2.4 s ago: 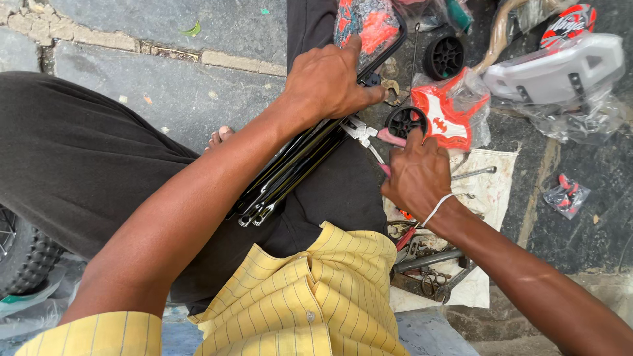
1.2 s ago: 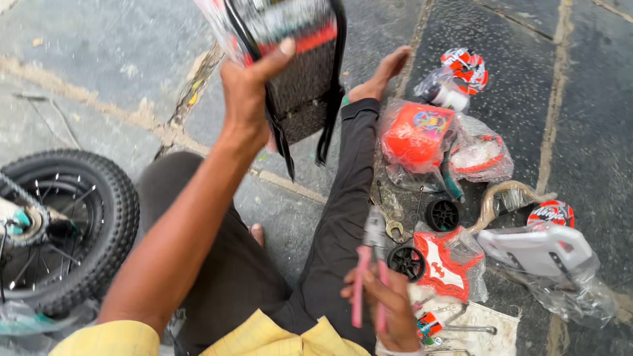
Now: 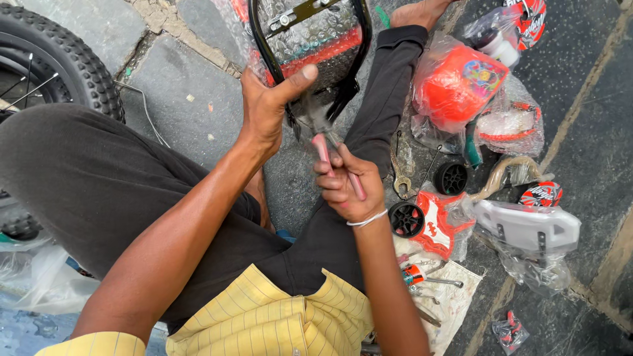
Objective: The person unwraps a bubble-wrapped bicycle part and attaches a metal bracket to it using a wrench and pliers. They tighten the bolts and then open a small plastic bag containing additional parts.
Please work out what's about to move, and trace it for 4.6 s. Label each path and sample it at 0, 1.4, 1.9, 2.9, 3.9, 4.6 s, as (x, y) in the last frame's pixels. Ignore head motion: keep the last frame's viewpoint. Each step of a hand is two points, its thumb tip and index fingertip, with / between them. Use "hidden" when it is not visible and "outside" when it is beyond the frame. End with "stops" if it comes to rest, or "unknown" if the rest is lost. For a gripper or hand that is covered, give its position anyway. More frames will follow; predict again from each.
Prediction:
bubble-wrapped bicycle seat with black metal frame: (302, 40) (329, 50) (332, 47) (336, 56) (341, 61) (353, 60)
pink-handled pliers: (328, 143) (333, 142) (333, 140) (323, 153) (322, 164) (323, 168)
left hand: (314, 76)/(305, 55) (338, 74)/(327, 56) (341, 81)/(330, 61) (332, 80)/(316, 55) (339, 84)/(325, 62) (341, 91)/(323, 66)
right hand: (326, 163)/(319, 149) (324, 167)/(337, 147) (326, 171)/(339, 150) (310, 169)/(322, 160) (314, 175)/(309, 162) (314, 206)/(304, 181)

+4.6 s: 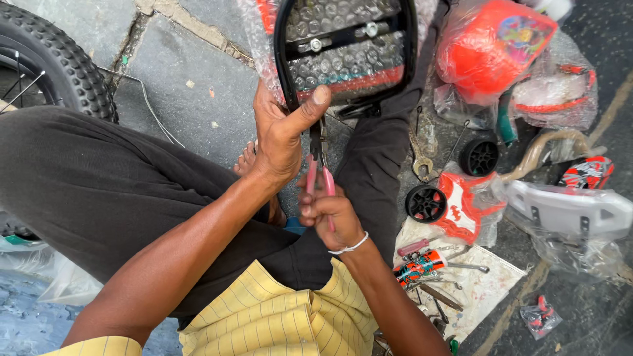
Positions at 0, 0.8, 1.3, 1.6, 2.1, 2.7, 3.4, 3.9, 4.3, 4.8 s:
bubble-wrapped bicycle seat with black metal frame: (336, 54) (329, 62) (358, 110) (392, 138) (373, 169) (368, 167) (373, 173) (369, 172) (366, 172) (356, 169)
pink-handled pliers: (319, 168) (331, 247) (419, 270) (433, 280) (442, 283) (448, 266) (447, 268) (467, 261) (449, 255) (433, 260)
left hand: (321, 94)/(304, 62) (319, 107)/(285, 48) (326, 139)/(312, 76) (364, 176)/(357, 130) (385, 203)/(373, 179) (389, 217)/(385, 189) (389, 213)/(380, 192) (389, 212)/(379, 193) (389, 213)/(379, 192) (370, 201)/(367, 165)
right hand: (310, 211)/(301, 182) (319, 261)/(321, 236) (378, 250)/(384, 228) (382, 263)/(394, 242) (398, 285)/(407, 265) (414, 269)/(401, 270) (411, 277)/(391, 265) (419, 278)/(431, 245) (406, 274)/(411, 249) (397, 268)/(389, 265)

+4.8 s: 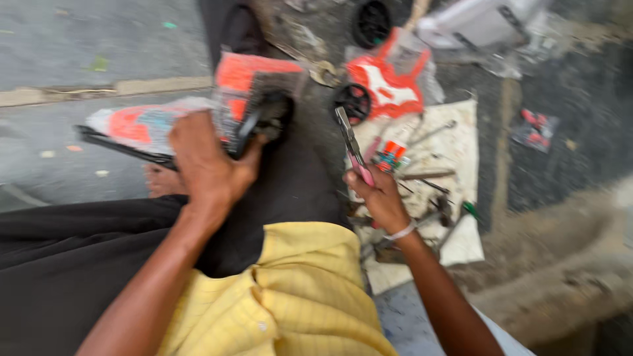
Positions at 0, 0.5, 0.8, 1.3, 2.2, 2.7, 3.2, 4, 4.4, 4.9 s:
bubble-wrapped bicycle seat with black metal frame: (213, 119) (220, 108) (226, 107) (235, 99) (206, 119) (202, 123) (206, 122) (201, 124) stops
pink-handled pliers: (355, 153) (443, 185) (415, 224) stops
silver offset ring wrench: (420, 166) (420, 166) (422, 152) (422, 152) (321, 182) (310, 119) (292, 155) (293, 71) (295, 142) (289, 69)
left hand: (260, 138)/(216, 108) (247, 135)/(258, 117) (242, 134)/(254, 126) (256, 133)/(222, 77) (261, 140)/(224, 93) (252, 152)/(218, 93) (238, 157)/(226, 93) (258, 158)/(229, 98) stops
right hand: (354, 178)/(349, 179) (422, 194)/(431, 195) (420, 148)/(425, 149) (427, 154)/(430, 154) (360, 174)/(342, 161) (323, 119)/(334, 108) (300, 144)/(297, 134) (322, 107)/(307, 99) (306, 142)/(309, 137) (303, 110)/(301, 95)

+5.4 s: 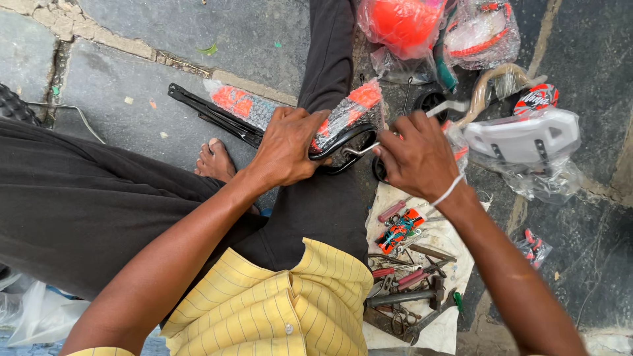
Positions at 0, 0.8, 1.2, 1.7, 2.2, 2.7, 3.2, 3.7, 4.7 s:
silver offset ring wrench: (408, 129) (372, 167) (412, 96) (384, 156) (412, 99) (401, 150) (415, 110) (406, 145) (410, 123)
right hand: (382, 154)/(388, 146) (363, 166)/(359, 166) (393, 140)/(392, 127) (370, 162)/(376, 156) (384, 136)/(391, 124) (383, 157)/(393, 148) (379, 138)/(385, 125) (378, 162)/(389, 153) (381, 151)/(389, 141)

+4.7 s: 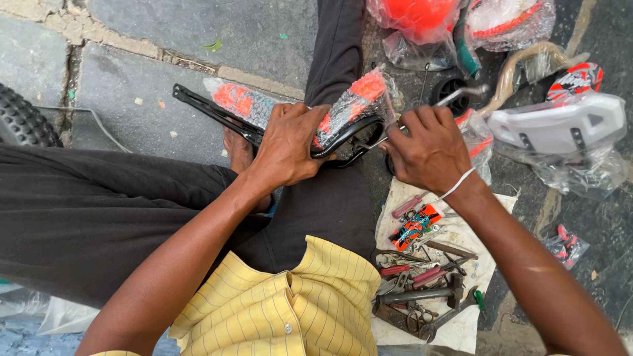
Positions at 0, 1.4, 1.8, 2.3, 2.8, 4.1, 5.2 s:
silver offset ring wrench: (420, 117) (382, 158) (416, 116) (367, 163) (421, 98) (399, 161) (406, 157)
right hand: (388, 148)/(396, 137) (368, 148)/(373, 148) (382, 147)/(394, 138) (367, 143)/(367, 148) (388, 138)/(394, 125) (384, 160)/(387, 159) (383, 158)/(390, 150)

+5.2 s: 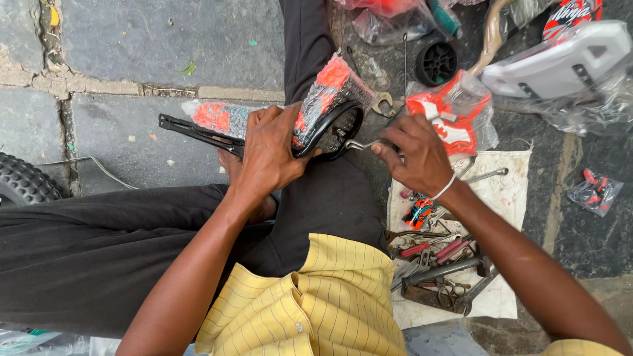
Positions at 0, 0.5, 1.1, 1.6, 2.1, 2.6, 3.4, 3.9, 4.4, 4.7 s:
silver offset ring wrench: (398, 143) (371, 149) (383, 80) (387, 150) (373, 141) (394, 93) (362, 162) (382, 81) (385, 122) (384, 144)
right hand: (374, 149)/(380, 140) (355, 145)/(356, 143) (373, 130)/(369, 119) (371, 154)/(377, 145) (358, 142)/(358, 136) (369, 139)/(372, 127) (361, 152)/(363, 151) (362, 132)/(363, 121) (359, 133)/(366, 127) (371, 148)/(379, 141)

